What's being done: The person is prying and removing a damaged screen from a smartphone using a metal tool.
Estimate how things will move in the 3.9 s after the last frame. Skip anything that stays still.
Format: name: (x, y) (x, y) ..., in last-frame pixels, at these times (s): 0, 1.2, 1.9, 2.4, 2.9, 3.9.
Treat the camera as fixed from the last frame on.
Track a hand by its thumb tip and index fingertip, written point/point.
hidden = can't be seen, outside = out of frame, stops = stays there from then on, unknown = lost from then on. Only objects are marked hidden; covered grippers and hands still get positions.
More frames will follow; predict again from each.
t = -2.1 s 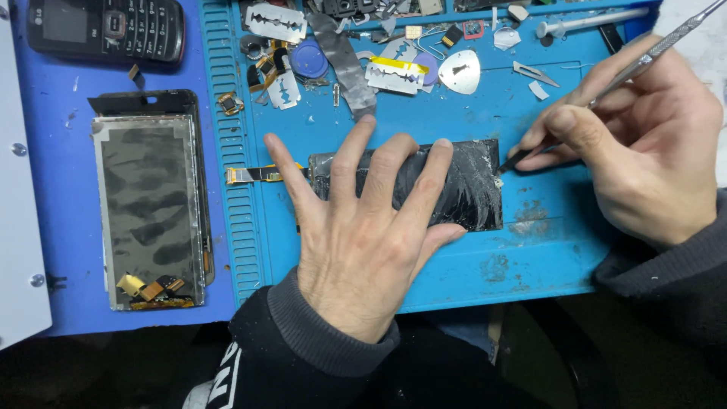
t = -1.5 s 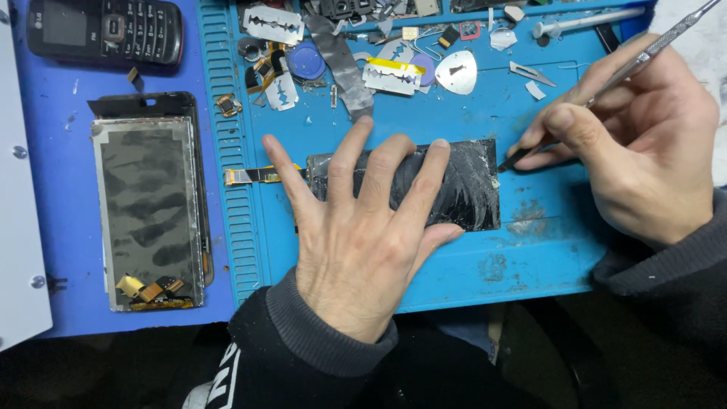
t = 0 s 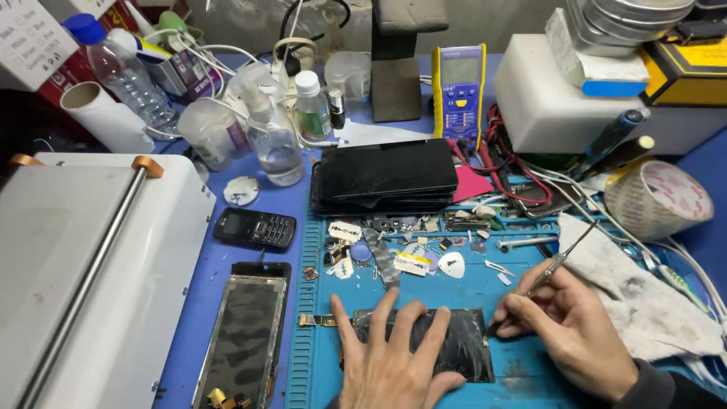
left hand: (466, 379)/(448, 315) (466, 388)/(445, 318) (461, 376)/(441, 308) (460, 369)/(440, 304) stops
right hand: (514, 303)/(516, 297) (514, 303)/(515, 296) (512, 297)/(524, 283) (510, 289)/(522, 278) (507, 285)/(520, 276) (506, 292)/(518, 277)

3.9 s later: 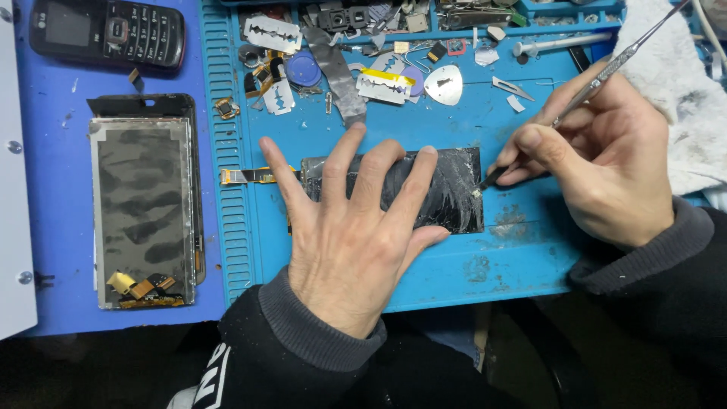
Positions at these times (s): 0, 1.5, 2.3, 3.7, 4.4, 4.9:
left hand: (446, 237)/(429, 154) (446, 235)/(427, 155) (445, 236)/(427, 154) (447, 244)/(433, 169) (448, 245)/(434, 167) (447, 238)/(433, 159)
right hand: (524, 134)/(548, 111) (533, 123)/(555, 108) (524, 128)/(548, 106) (534, 138)/(533, 129) stops

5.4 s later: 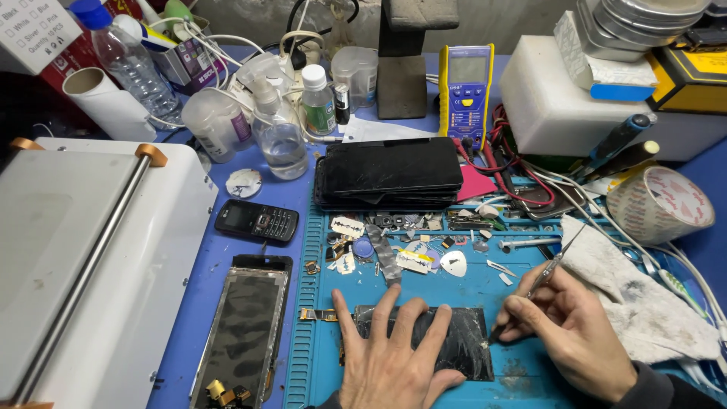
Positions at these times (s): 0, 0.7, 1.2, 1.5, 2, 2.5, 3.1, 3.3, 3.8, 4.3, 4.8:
right hand: (514, 302)/(514, 300) (518, 297)/(518, 292) (520, 296)/(520, 289) (510, 295)/(522, 283) (510, 292)/(524, 279) (511, 290)/(524, 276) (511, 291)/(523, 278) (511, 296)/(522, 282) (512, 292)/(523, 277) (508, 299)/(517, 285) (508, 295)/(519, 283)

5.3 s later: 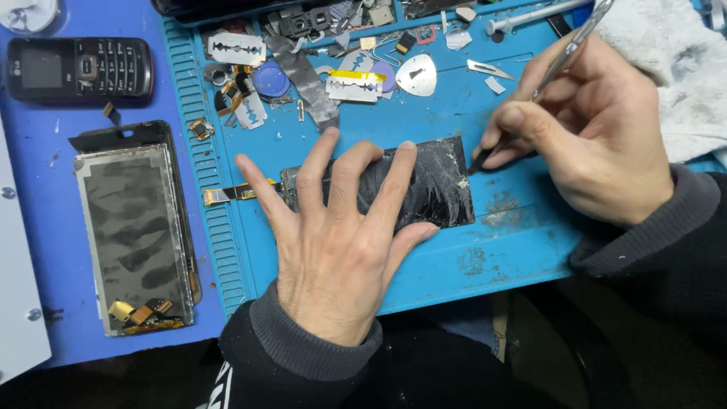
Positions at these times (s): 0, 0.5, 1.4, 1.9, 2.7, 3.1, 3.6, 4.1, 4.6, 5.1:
right hand: (503, 116)/(523, 90) (500, 125)/(515, 99) (502, 119)/(527, 92) (500, 127)/(515, 106) (505, 114)/(527, 83) (499, 123)/(522, 97) (501, 123)/(524, 97) (498, 129)/(517, 104) (502, 118)/(525, 89) (500, 126)/(519, 101)

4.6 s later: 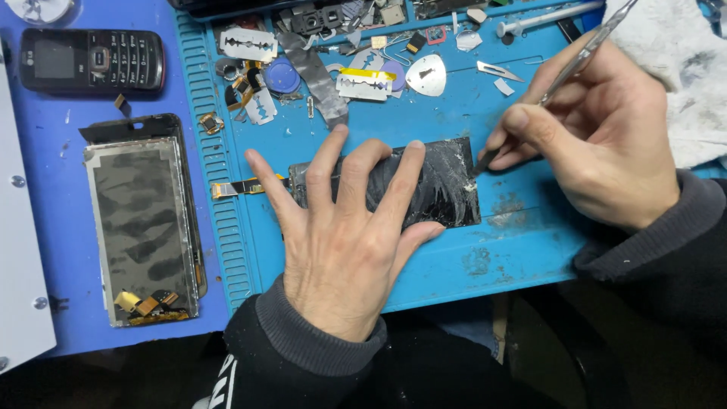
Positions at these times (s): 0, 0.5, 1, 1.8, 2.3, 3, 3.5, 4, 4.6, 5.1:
metal pry tool: (563, 77) (560, 81) stops
right hand: (511, 119)/(536, 91) (509, 126)/(529, 102) (509, 125)/(528, 104) (508, 125)/(528, 100) (509, 124)/(530, 97) (506, 125)/(529, 95) (504, 134)/(519, 111) (511, 119)/(534, 87) (505, 131)/(526, 107) (508, 126)/(528, 102)

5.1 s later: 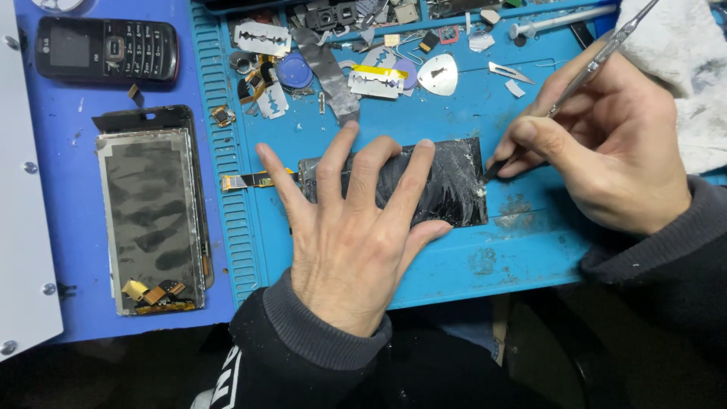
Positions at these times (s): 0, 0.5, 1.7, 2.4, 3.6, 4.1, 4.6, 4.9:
right hand: (522, 127)/(544, 103) (524, 122)/(550, 92) (521, 123)/(546, 96) (516, 134)/(538, 108) (518, 132)/(540, 106) (515, 136)/(537, 110) (518, 131)/(541, 107) (515, 138)/(534, 116)

